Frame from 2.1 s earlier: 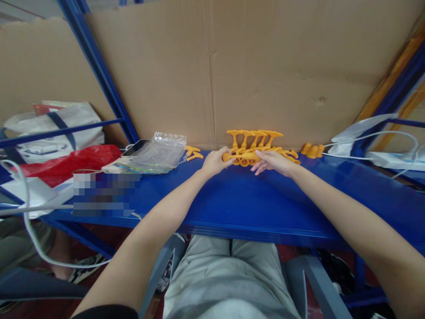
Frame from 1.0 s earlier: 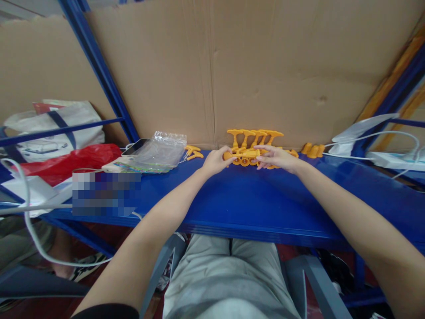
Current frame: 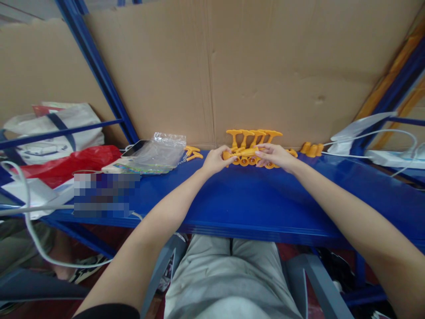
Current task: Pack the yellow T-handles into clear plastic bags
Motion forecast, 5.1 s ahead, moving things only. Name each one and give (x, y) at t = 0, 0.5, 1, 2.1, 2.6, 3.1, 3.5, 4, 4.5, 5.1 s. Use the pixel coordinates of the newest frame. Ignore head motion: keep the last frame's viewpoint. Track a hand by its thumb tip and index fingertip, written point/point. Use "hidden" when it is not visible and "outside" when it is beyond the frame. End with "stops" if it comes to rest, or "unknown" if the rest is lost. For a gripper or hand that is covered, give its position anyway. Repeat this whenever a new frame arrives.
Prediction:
yellow T-handle with sleeve: (240, 154) (241, 155) (241, 155) (253, 146) (260, 152) stops
yellow T-handle corkscrew: (194, 157) (194, 157) (194, 157) (194, 157) (194, 157) (194, 157) (194, 157) (200, 156) (205, 159) (208, 159)
left hand: (235, 158)/(230, 155) (237, 158)/(231, 155) (236, 159)/(231, 156) (231, 156)/(230, 142) (226, 159)/(228, 152) (225, 158)/(227, 157) (205, 159)/(205, 151) (201, 160)/(199, 153) (205, 160)/(203, 154) (209, 159)/(207, 159)
right hand: (251, 152)/(252, 151) (252, 145)/(256, 162) (252, 152)/(250, 153) (259, 141)/(263, 143) (259, 156)/(257, 150) (258, 158)/(254, 150) (259, 158)/(254, 149) (259, 159)/(254, 149) (267, 149)/(264, 141) unknown

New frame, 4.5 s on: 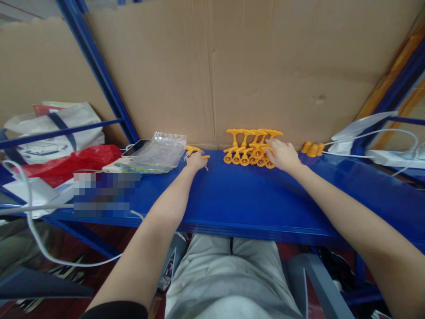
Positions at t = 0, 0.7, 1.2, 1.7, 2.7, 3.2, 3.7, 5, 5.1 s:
yellow T-handle corkscrew: (205, 159) (208, 158) (209, 159) (210, 159) (211, 160) (214, 163) (217, 160) (232, 158) (235, 159)
yellow plastic sleeve: (313, 151) (313, 151) (312, 150) (310, 150) (309, 158) (309, 163) (309, 157) (260, 157) (257, 158)
left hand: (206, 159)/(204, 154) (209, 158)/(207, 158) (209, 158)/(207, 159) (210, 158)/(207, 159) (209, 159)/(209, 158) (209, 161)/(214, 157) (209, 160)/(214, 158) (235, 159)/(234, 156) (238, 160)/(236, 157)

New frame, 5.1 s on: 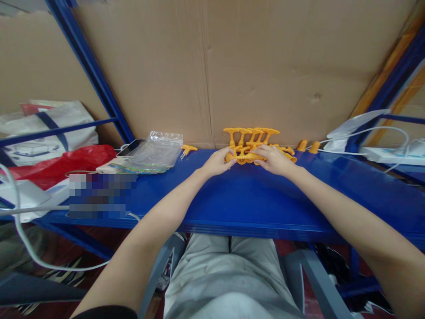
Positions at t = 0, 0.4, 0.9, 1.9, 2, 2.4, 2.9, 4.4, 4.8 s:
right hand: (254, 159)/(248, 153) (252, 160)/(244, 154) (252, 160)/(246, 148) (252, 155)/(253, 154) (253, 153)/(254, 157) (254, 147)/(255, 161) (253, 150)/(256, 161) (252, 145)/(257, 162) (251, 155)/(251, 154)

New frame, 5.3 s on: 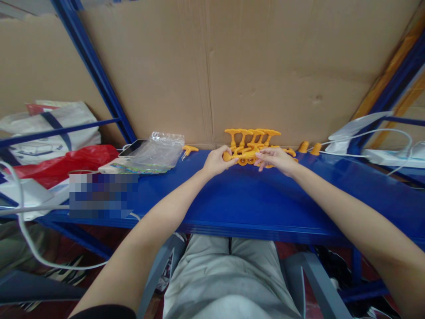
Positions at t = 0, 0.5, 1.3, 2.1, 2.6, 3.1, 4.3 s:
yellow T-handle corkscrew: (228, 157) (228, 157) (248, 147) (248, 145) (244, 146) stops
yellow plastic sleeve: (248, 155) (248, 155) (262, 143) (260, 151) (255, 152) (247, 151) (247, 152)
yellow T-handle corkscrew: (191, 149) (191, 149) (192, 149) (207, 158) (217, 164) (218, 164) (202, 160)
left hand: (238, 159)/(229, 156) (237, 159)/(229, 156) (199, 156)/(192, 148) (212, 160)/(211, 164) (218, 162)/(217, 165) stops
right hand: (252, 154)/(253, 158) (252, 153)/(253, 159) (258, 146)/(263, 141) (257, 155)/(257, 146) (253, 155)/(254, 148) (251, 152)/(247, 145) (250, 149)/(248, 138)

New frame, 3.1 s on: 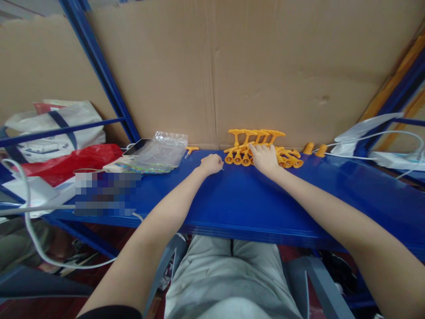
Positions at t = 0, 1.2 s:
yellow T-handle corkscrew: (221, 165) (205, 160)

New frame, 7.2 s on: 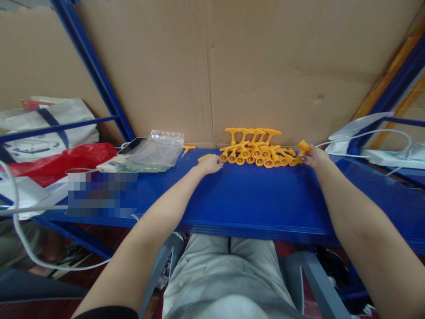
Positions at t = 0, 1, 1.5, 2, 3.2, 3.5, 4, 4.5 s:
yellow T-handle corkscrew: (202, 159) (201, 159) (216, 159) (210, 164) (224, 151) (224, 151) (224, 153) (229, 154)
yellow plastic sleeve: (303, 157) (317, 153) (320, 152) (322, 151) (252, 149) (252, 149) (252, 150) (249, 152)
yellow plastic sleeve: (304, 146) (301, 156) stops
left hand: (221, 163)/(220, 166) (221, 164)/(219, 166) (215, 159)/(217, 159) (205, 161)/(208, 160) (219, 157)/(222, 151) (217, 157)/(221, 151) (217, 157)/(220, 152) (228, 157)/(228, 154)
right hand: (310, 147)/(304, 146) (314, 149)/(318, 147) unknown

